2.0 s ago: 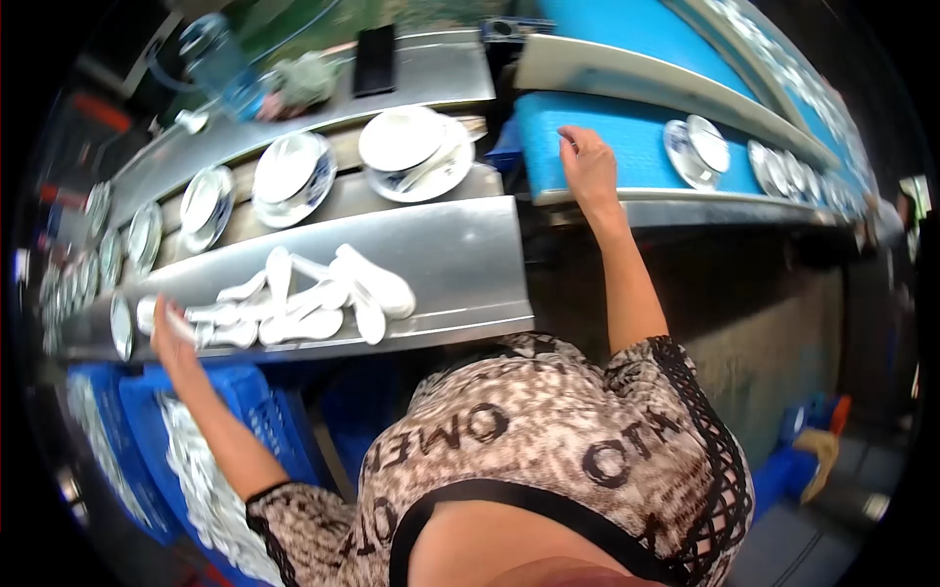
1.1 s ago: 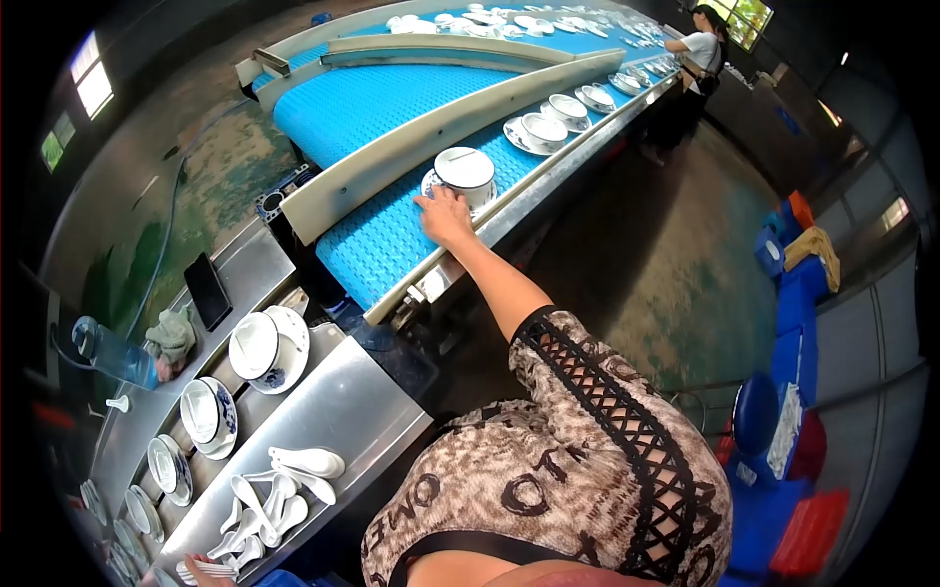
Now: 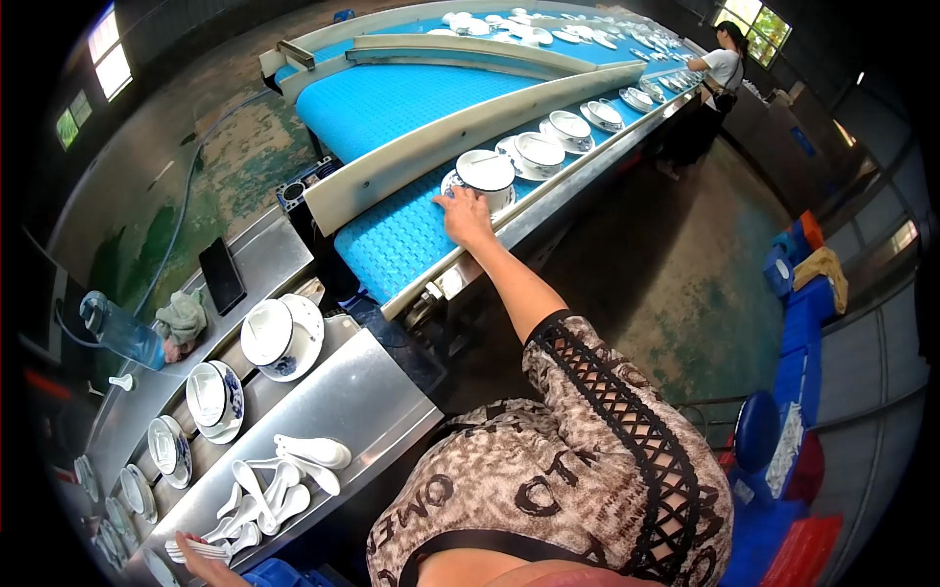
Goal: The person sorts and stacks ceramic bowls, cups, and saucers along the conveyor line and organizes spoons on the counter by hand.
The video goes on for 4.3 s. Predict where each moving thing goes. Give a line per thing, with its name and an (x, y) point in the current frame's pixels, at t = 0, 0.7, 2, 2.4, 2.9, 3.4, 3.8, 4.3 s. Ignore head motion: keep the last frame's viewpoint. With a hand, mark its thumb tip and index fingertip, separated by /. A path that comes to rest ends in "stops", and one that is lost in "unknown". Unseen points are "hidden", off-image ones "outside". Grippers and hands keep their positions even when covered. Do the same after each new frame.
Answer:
bowl, cup and saucer set with blue pattern: (480, 179) (481, 181) (431, 220) (431, 220) (412, 236) (396, 249) (328, 326) (333, 414)
bunch of white ceramic spoons: (197, 550) (195, 551) (193, 561) (198, 561) (198, 552) (205, 544) (201, 537) (175, 512)
left hand: (171, 525)/(179, 528) (174, 531)/(180, 533) (176, 543)/(180, 544) (179, 543)/(183, 544) (182, 533)/(187, 537) (186, 529)/(191, 529) (184, 520)/(188, 521) (161, 495)/(168, 489)
right hand: (450, 208)/(438, 200) (455, 210)/(439, 199) (404, 410)/(397, 404) (404, 390)/(398, 385) (432, 229)/(447, 209) (422, 242)/(426, 217) (351, 286)/(338, 266) (412, 188)/(387, 185)

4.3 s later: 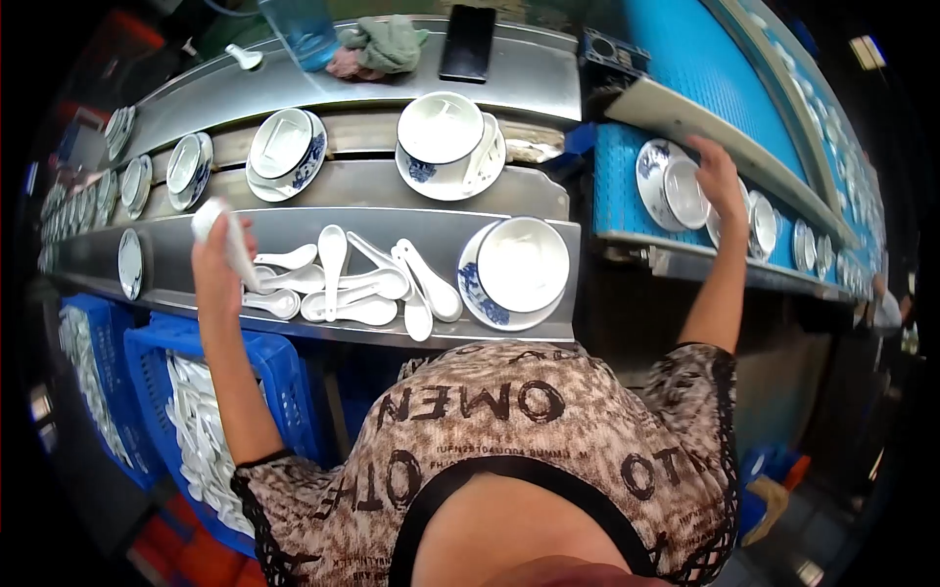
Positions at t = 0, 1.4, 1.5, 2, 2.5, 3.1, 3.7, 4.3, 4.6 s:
bowl, cup and saucer set with blue pattern: (673, 186) (625, 192) (599, 197) (221, 122) stops
bowl, cup and saucer set with blue pattern: (752, 225) (752, 225) (752, 225) (752, 225) (679, 204) (580, 167) (574, 164) (302, 123) (302, 123)
bowl, cup and saucer set with blue pattern: hidden (772, 239) (772, 239) (772, 239) (772, 239) (772, 239) (772, 239) (716, 225) (622, 179)
bunch of white ceramic spoons: (225, 239) (371, 200) (381, 201) (322, 199) (352, 191) (384, 195) (373, 183) (364, 193) (393, 193)
left hand: (221, 214)/(233, 206) (388, 173)/(388, 168) (398, 183)/(398, 181) (321, 170)/(336, 157) (369, 179)/(368, 172) (413, 187)/(410, 169) (388, 171)/(382, 141) (376, 188)/(376, 149) (398, 190)/(396, 159)
right hand: (706, 165)/(692, 140) (644, 200)/(638, 172) (618, 194)/(611, 164) (702, 181)/(704, 161) (691, 209)/(695, 189) (609, 179)/(599, 145) (572, 180)/(569, 165) (731, 233)/(729, 229) (653, 187)/(654, 167)

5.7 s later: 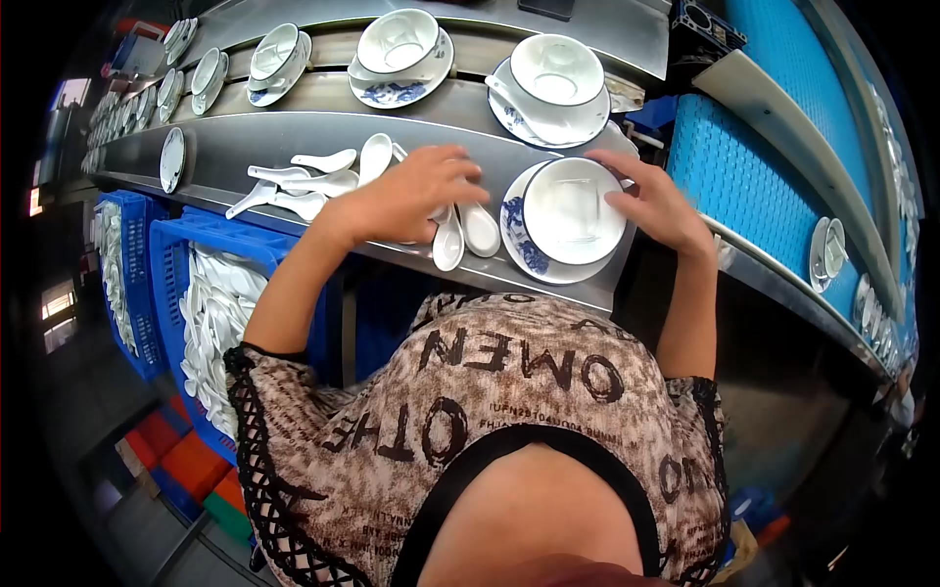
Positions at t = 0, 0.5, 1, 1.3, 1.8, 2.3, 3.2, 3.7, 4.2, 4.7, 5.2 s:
bowl, cup and saucer set with blue pattern: (566, 217) (633, 162) (614, 101) (176, 84) stops
bowl and saucer set with greenish glass: (827, 252) (827, 252) (827, 252) (827, 252) (783, 219) (632, 127) (557, 93) (557, 93) (492, 68) (429, 53) (350, 48)
bowl, cup and saucer set with blue pattern: hidden hidden hidden (868, 295) (868, 295) (868, 295) (827, 263) (789, 234) (757, 212) (519, 63) (395, 70)
bunch of white ceramic spoons: (466, 229) (481, 207) (534, 154) (617, 148) (576, 148) (517, 96) (506, 129) (552, 106) (415, 28) (364, 27) (317, 40)
left hand: (434, 215)/(482, 194) (446, 200)/(468, 182) (498, 167)/(525, 132) (577, 148)/(616, 116) (550, 128)/(563, 112) (499, 101)/(495, 82) (479, 138)/(489, 126) (532, 106)/(530, 102) (416, 49)/(420, 52) (364, 46)/(368, 48) (322, 60)/(325, 59)
right hand: (615, 195)/(595, 157) (672, 154)/(669, 127) (638, 114)/(632, 97) (752, 148)/(752, 130) (788, 230)/(796, 223) (682, 124)/(684, 101) (801, 267)/(813, 270) (798, 244)/(806, 237) (777, 224)/(783, 203) (577, 68)/(579, 42) (460, 52)/(463, 32)

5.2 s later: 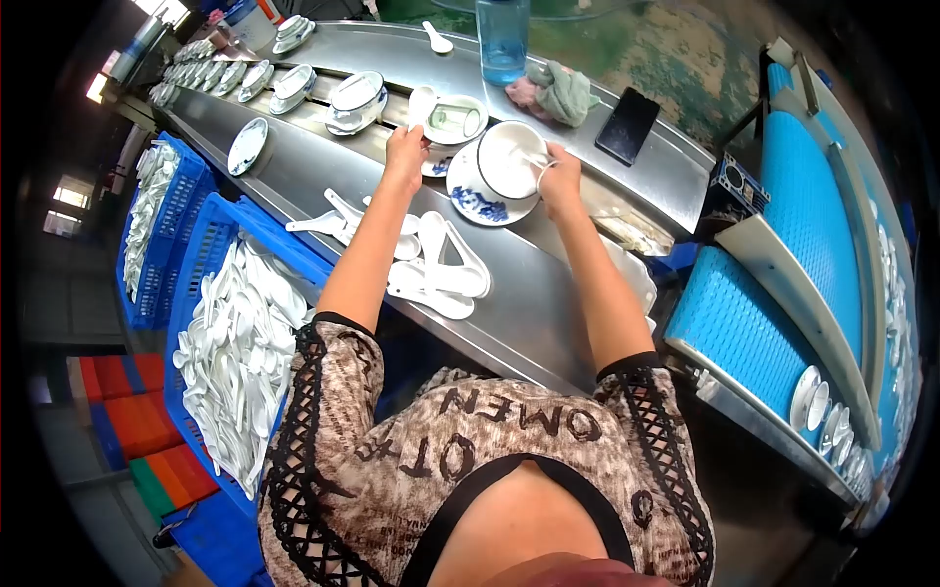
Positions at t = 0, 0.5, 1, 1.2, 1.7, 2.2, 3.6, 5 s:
bowl and saucer set with greenish glass: (449, 129) (386, 121) (386, 121) (386, 121) (386, 121) (386, 121) (386, 121) hidden
bowl, cup and saucer set with blue pattern: (496, 173) (535, 180) (493, 170) (493, 170) (493, 170) (493, 170) (493, 170) hidden
white bowl, cup and saucer set: (809, 399) (809, 399) (787, 377) (787, 380) (722, 314) (523, 173) (332, 89) (332, 89)
white bowl, cup and saucer set: hidden hidden hidden hidden (809, 394) (809, 394) (766, 347) (417, 119)
bunch of white ceramic spoons: (454, 273) (454, 273) (454, 273) (469, 278) (477, 284) (477, 212) (376, 138) hidden
left hand: (422, 129)/(423, 129) (479, 178)/(474, 190) (424, 289)/(465, 244) (444, 291)/(468, 248) (450, 288)/(461, 266) (490, 223)/(476, 206) (385, 121)/(386, 126) (409, 262)/(403, 216)
right hand: (534, 164)/(541, 146) (545, 176)/(560, 142) (809, 382)/(814, 385) (803, 402)/(801, 406) (755, 334)/(770, 319) (567, 159)/(563, 136) (779, 369)/(793, 355) (610, 341)/(614, 339)

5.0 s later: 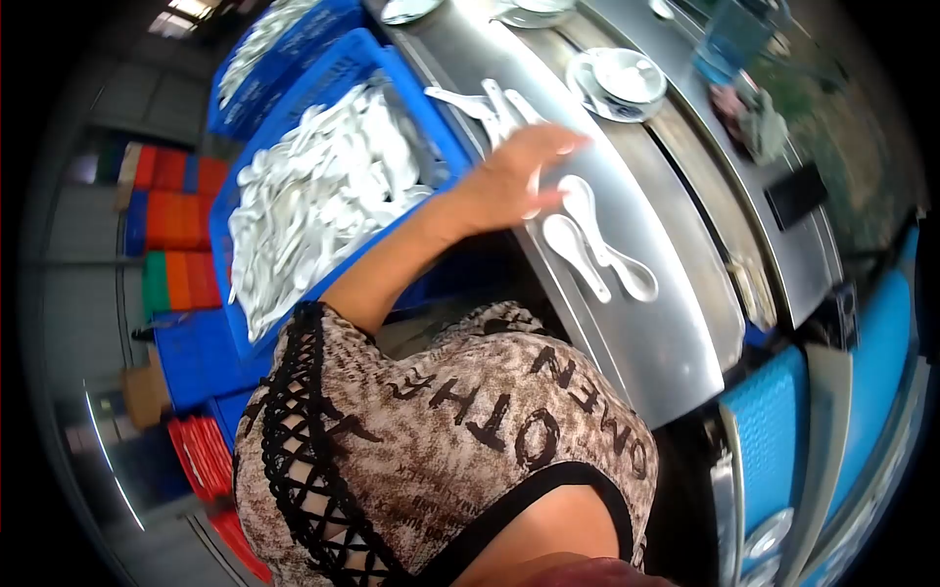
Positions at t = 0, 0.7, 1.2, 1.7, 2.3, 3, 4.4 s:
white bowl, cup and saucer set: (767, 534) (767, 534) (767, 534) (793, 482) (795, 328) (698, 154) (698, 154)
bunch of white ceramic spoons: hidden hidden (407, 136) (412, 141) (328, 118) (653, 176) (631, 227)
left hand: (563, 193)/(584, 145) (399, 80)/(404, 75) (424, 166)/(409, 109) (441, 171)/(411, 117) (345, 122)/(330, 115) (659, 184)/(681, 161) (357, 116)/(340, 102)
right hand: (668, 376)/(671, 377) (677, 408)/(680, 406) (750, 465)/(745, 460) (782, 492)/(783, 492) (809, 350)/(820, 341) (682, 226)/(675, 207) (678, 358)/(683, 350)

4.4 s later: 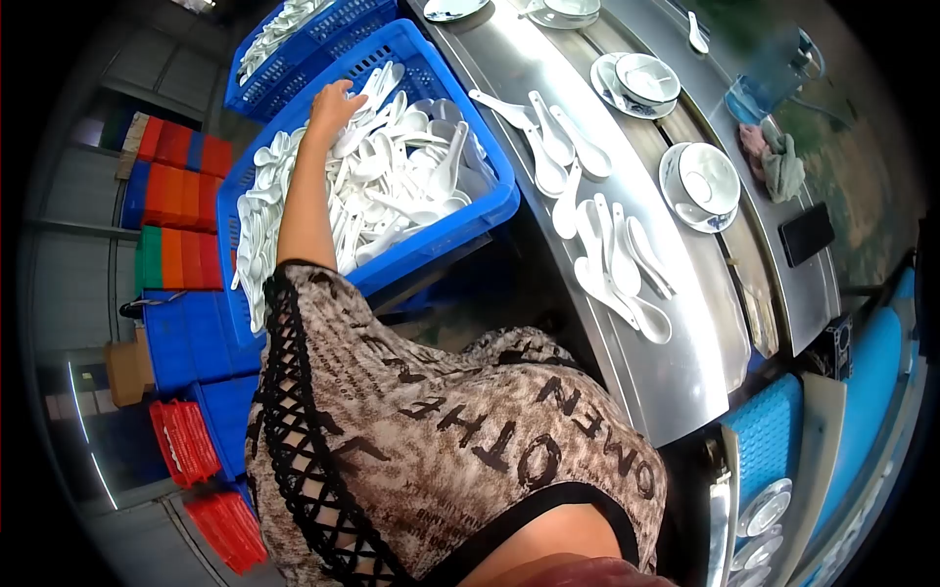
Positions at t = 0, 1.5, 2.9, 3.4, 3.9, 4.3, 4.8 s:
white bowl, cup and saucer set: (764, 508) (793, 334) (811, 181) stops
bowl, cup and saucer set with blue pattern: hidden (810, 551) (810, 551) (768, 512) (785, 388) (783, 340) (777, 326)
bowl, cup and saucer set with blue pattern: hidden hidden (775, 551) (775, 551) (775, 551) (775, 551) (765, 520)
bunch of white ceramic spoons: hidden (664, 67) (708, 201) (712, 227) (712, 194) (707, 181) (744, 214)
left hand: (366, 101)/(350, 84) (669, 78)/(663, 58) (738, 224)/(722, 209) (741, 226)/(716, 219) (737, 218)/(719, 196) (740, 193)/(721, 196) (788, 166)/(789, 185)
right hand: (659, 380)/(664, 372) (777, 333)/(782, 321) (799, 394)/(807, 388) (757, 521)/(769, 524) (782, 413)/(799, 401) (770, 338)/(792, 323) (766, 526)/(773, 530)

